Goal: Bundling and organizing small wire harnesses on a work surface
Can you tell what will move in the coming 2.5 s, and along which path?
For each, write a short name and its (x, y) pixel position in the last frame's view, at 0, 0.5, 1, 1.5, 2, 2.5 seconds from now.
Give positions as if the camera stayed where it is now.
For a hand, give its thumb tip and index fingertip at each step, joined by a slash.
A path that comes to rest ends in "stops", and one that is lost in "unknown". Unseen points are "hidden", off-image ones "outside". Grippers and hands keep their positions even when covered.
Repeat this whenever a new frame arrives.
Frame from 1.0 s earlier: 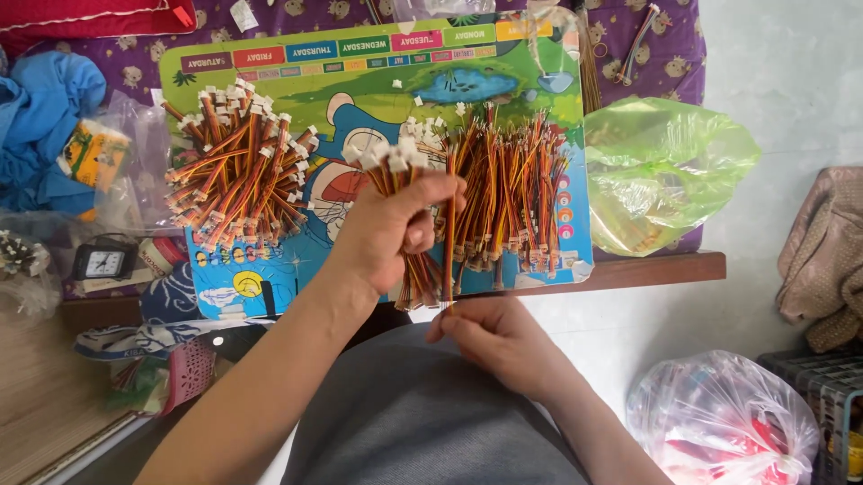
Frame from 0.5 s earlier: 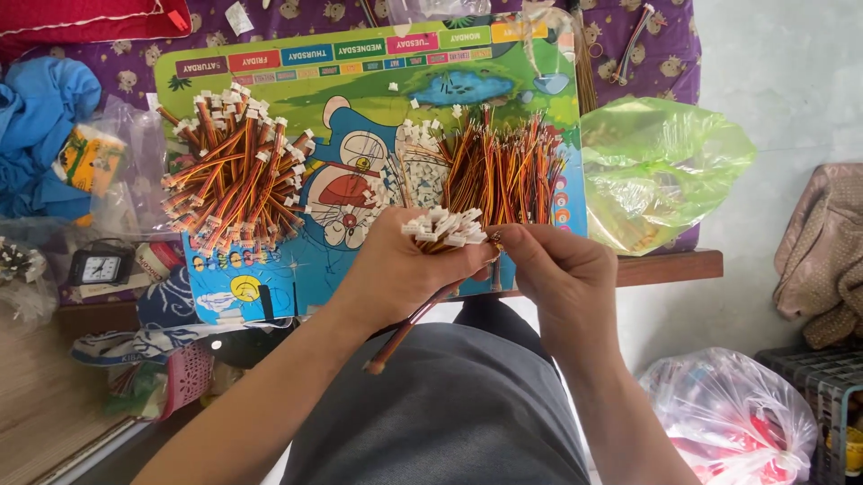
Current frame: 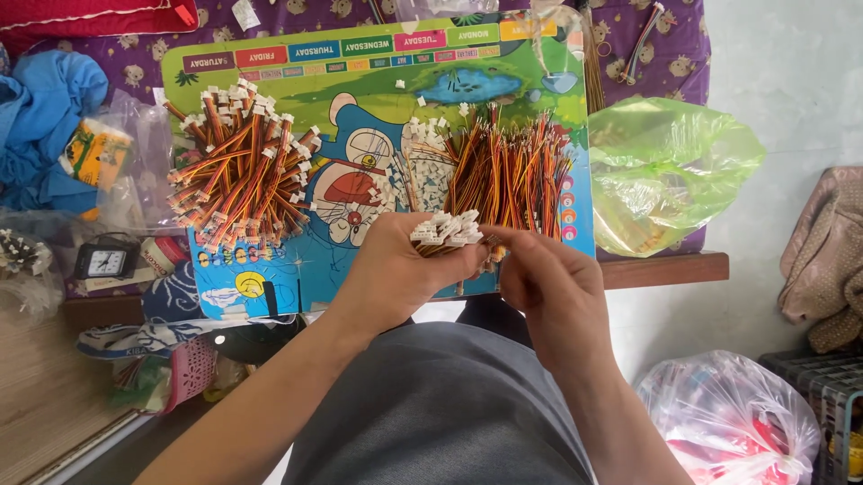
bundle of wire harnesses with white connectors: (442, 237) (438, 241) (445, 247) (450, 264) (452, 266) (451, 253)
single red-orange wire harness: (494, 255) (481, 258) (482, 269) (486, 296) (487, 300) (481, 285)
left hand: (482, 253)/(479, 259) (465, 280)/(462, 288) (464, 288)/(462, 288) (476, 309)/(469, 308) (471, 313)/(468, 309) (458, 298)/(454, 298)
right hand: (521, 234)/(484, 228) (526, 247)/(501, 242) (509, 266)/(493, 263) (486, 297)/(485, 278) (487, 290)/(482, 272) (501, 289)/(492, 272)

